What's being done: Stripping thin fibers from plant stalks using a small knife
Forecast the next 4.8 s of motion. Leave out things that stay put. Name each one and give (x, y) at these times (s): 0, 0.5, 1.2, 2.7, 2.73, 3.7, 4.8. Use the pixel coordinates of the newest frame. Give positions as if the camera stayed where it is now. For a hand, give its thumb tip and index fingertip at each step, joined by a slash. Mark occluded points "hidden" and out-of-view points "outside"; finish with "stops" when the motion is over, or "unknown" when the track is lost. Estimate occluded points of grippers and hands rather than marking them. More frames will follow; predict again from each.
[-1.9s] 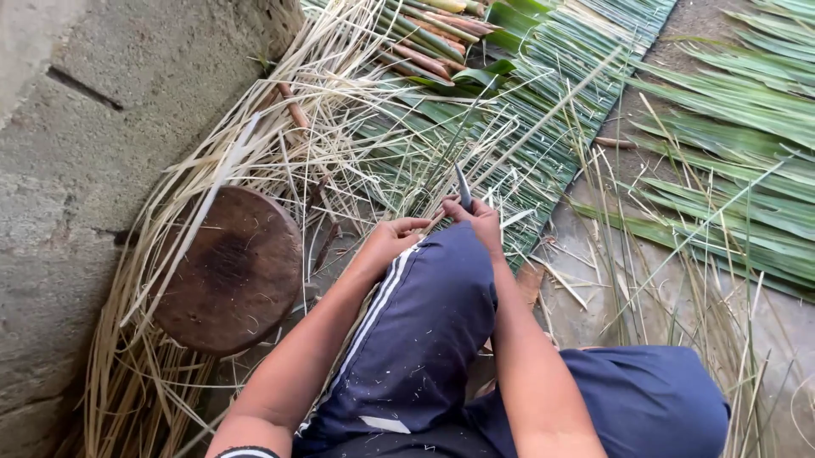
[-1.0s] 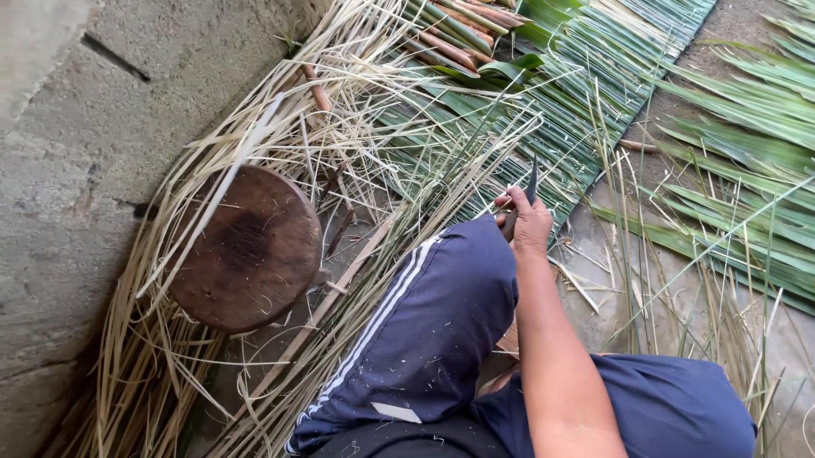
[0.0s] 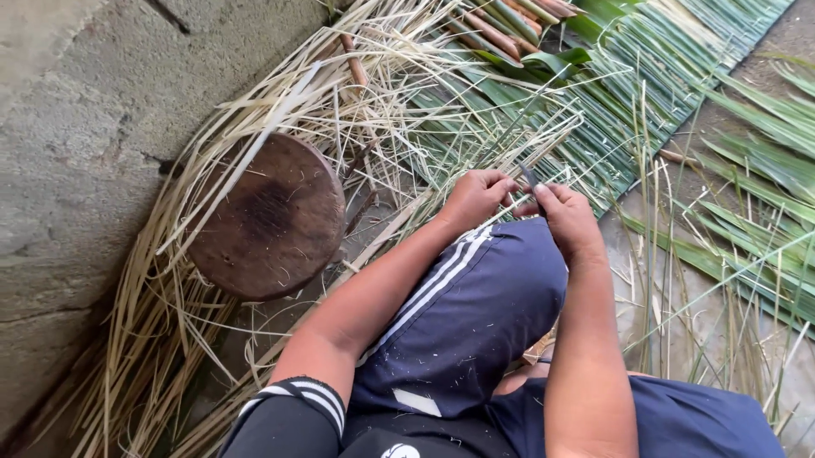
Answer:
small knife with wooden handle: (539, 191) (520, 194) (531, 193) (525, 200) (525, 199) (535, 184) (601, 211)
long thin plant stalk strip: (520, 193) (515, 178) (521, 179) (515, 191) (515, 191) (518, 188) (529, 164)
left hand: (511, 184)/(515, 191) (498, 192)/(506, 196) (513, 189)/(520, 183) (501, 201)/(508, 189) (499, 202)/(506, 190) (507, 200)/(510, 192) (510, 180)/(518, 179)
right hand: (540, 188)/(531, 189) (529, 197)/(524, 206) (534, 199)/(529, 207) (532, 206)/(526, 211) (533, 206)/(527, 211) (538, 192)/(536, 179) (586, 178)/(568, 156)

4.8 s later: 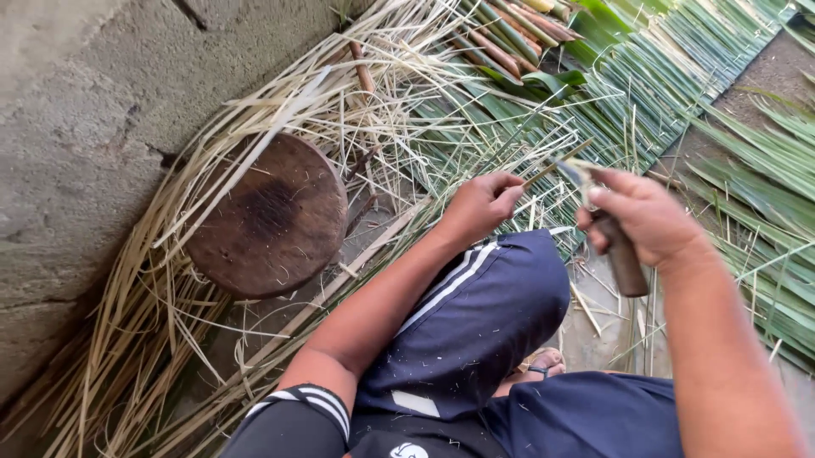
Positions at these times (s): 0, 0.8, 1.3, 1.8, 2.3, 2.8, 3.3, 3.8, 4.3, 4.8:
small knife with wooden handle: (606, 225) (595, 221) (607, 212) (682, 205) (604, 205) (648, 186) (585, 218) (596, 214) (584, 221) (575, 217)
long thin plant stalk strip: (537, 176) (573, 179) (577, 171) (559, 181) (561, 180) (565, 185) (567, 160) (571, 168) (574, 166) (559, 175)
left hand: (519, 190)/(526, 190) (564, 181)/(566, 179) (564, 176)/(570, 178) (549, 181)/(555, 182) (550, 183)/(556, 186) (552, 192)/(559, 192) (543, 171)/(551, 182) (548, 177)/(550, 192) (548, 179)/(536, 189) (538, 182)/(535, 195)
right hand: (594, 193)/(576, 171) (583, 184)/(576, 163) (591, 177)/(584, 149) (683, 151)/(679, 128) (590, 168)/(588, 145) (657, 134)/(652, 117) (570, 189)/(560, 162) (577, 182)/(570, 146) (569, 190)/(562, 161) (562, 183)/(554, 168)

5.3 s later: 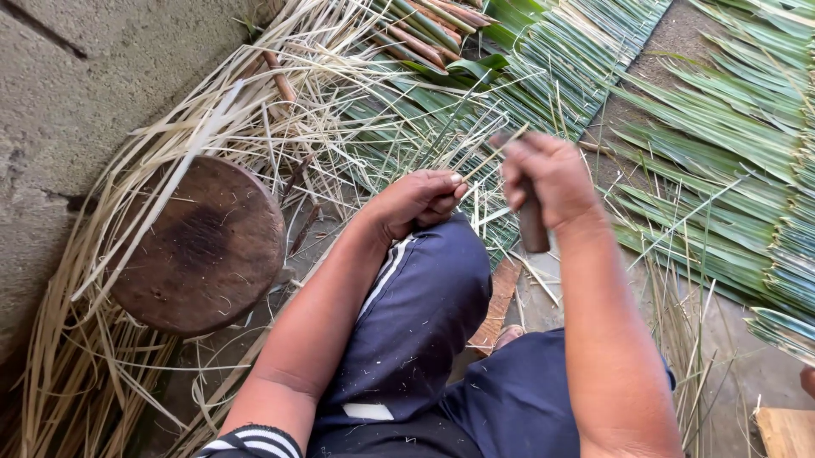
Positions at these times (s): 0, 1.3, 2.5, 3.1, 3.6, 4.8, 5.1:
small knife with wooden handle: (526, 193) (486, 198) (490, 196) (484, 202) (487, 197) (493, 188) (529, 170)
long thin plant stalk strip: (474, 170) (470, 156) (460, 164) (459, 158) (459, 162) (461, 161) (469, 170)
left hand: (458, 178)/(455, 193) (451, 170)/(459, 183) (445, 171)/(441, 187) (444, 168)/(442, 183) (444, 171)/(442, 186) (446, 172)/(453, 191) (451, 179)/(458, 198)
right hand: (511, 142)/(504, 135) (466, 167)/(468, 167) (469, 162)/(465, 161) (460, 172)/(450, 155) (465, 166)/(458, 156) (470, 157)/(465, 160) (517, 129)/(516, 130)

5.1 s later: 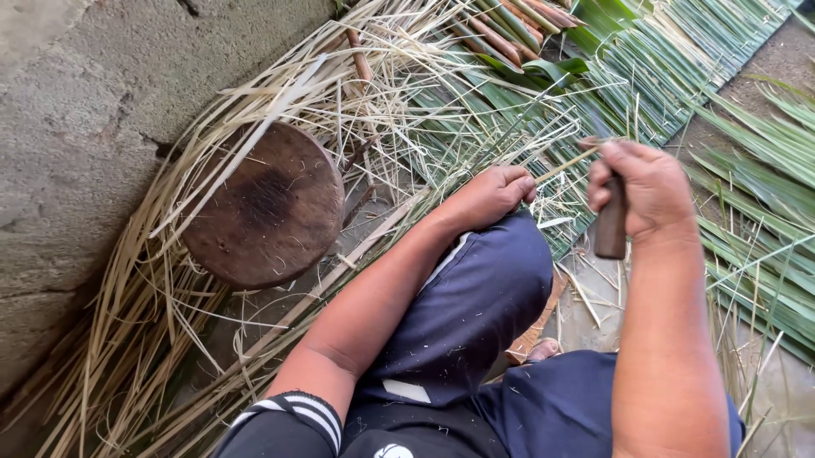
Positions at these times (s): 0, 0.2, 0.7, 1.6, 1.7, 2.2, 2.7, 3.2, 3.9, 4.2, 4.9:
small knife with wooden handle: (614, 186) (654, 188) (564, 206) (562, 206) (554, 209) (576, 197) (602, 187) (547, 204) (612, 193) (570, 195) (548, 203)
long thin plant stalk strip: (548, 176) (543, 164) (533, 171) (536, 177) (531, 180) (535, 183) (535, 187) (528, 171) (517, 181) (525, 169) (521, 174)
left hand: (527, 182)/(530, 203) (523, 176)/(529, 194) (519, 175)/(514, 188) (524, 181)/(531, 180) (523, 179)/(527, 179) (522, 185)/(530, 187) (526, 189)/(533, 192) (517, 178)/(525, 189) (500, 197)/(506, 207) (509, 180)/(515, 196) (511, 180)/(518, 196)
right hand: (609, 142)/(607, 142) (656, 136)/(642, 127) (548, 173)/(539, 162) (547, 176)/(538, 169) (540, 180)/(534, 176) (562, 162)/(551, 158) (594, 149)/(582, 140) (535, 176)/(533, 163) (617, 135)/(603, 128) (557, 165)/(552, 149) (535, 175)/(538, 170)

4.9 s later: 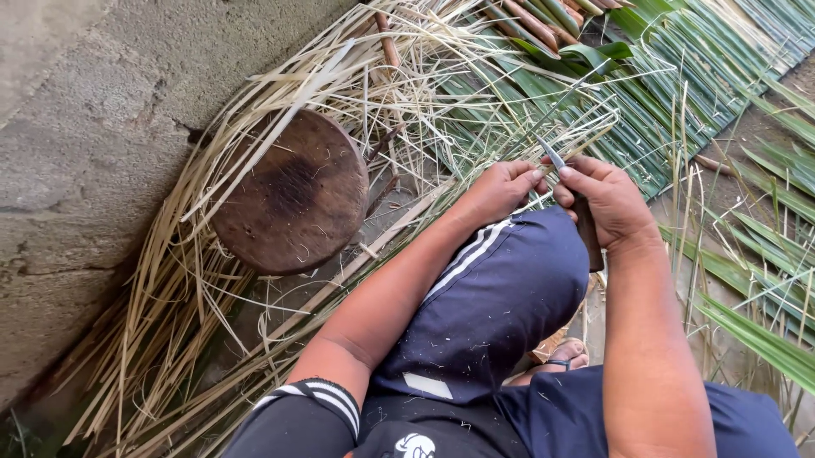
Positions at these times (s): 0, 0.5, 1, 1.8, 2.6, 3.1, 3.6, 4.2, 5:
small knife with wooden handle: (578, 201) (578, 203) (614, 205) (582, 202) (596, 203) (586, 197) (614, 201) (643, 196) (699, 243)
long thin plant stalk strip: (550, 169) (546, 169) (540, 186) (546, 168) (542, 168) (545, 171) (543, 176) (544, 176) (602, 152)
left hand: (539, 175)/(546, 192) (534, 181)/(539, 194) (532, 195)/(533, 212) (532, 181)/(541, 187) (526, 180)/(533, 185) (530, 184)/(536, 188) (529, 184)/(535, 197) (524, 188)/(528, 205) (590, 146)/(602, 154)
right hand: (566, 171)/(569, 166) (562, 174)/(562, 168) (601, 162)/(600, 147) (570, 175)/(564, 166) (583, 170)/(579, 147) (572, 163)/(574, 156) (600, 161)/(599, 148) (648, 133)/(633, 126) (689, 221)/(673, 218)

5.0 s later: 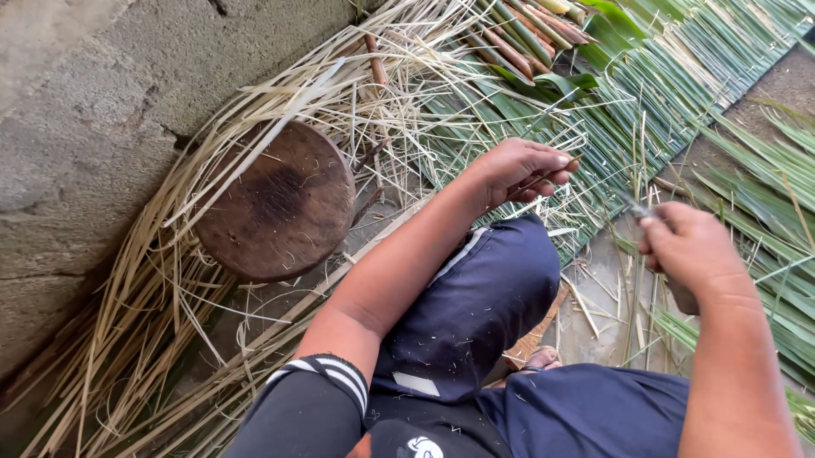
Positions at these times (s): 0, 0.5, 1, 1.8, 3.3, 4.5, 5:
small knife with wooden handle: (662, 248) (608, 224) (628, 225) (605, 227) (589, 226) stops
long thin plant stalk strip: (574, 165) (588, 177) (593, 184) (573, 178) stops
left hand: (564, 160)/(574, 167) (579, 180)/(575, 187) (586, 185)/(588, 193) (563, 181)/(572, 187) (566, 178)/(572, 187) (564, 177)/(568, 180) (564, 175)/(568, 177)
right hand: (653, 228)/(638, 225) (597, 196)/(583, 167) (613, 198)/(596, 181) (587, 203)/(572, 169) (584, 195)/(573, 167) stops

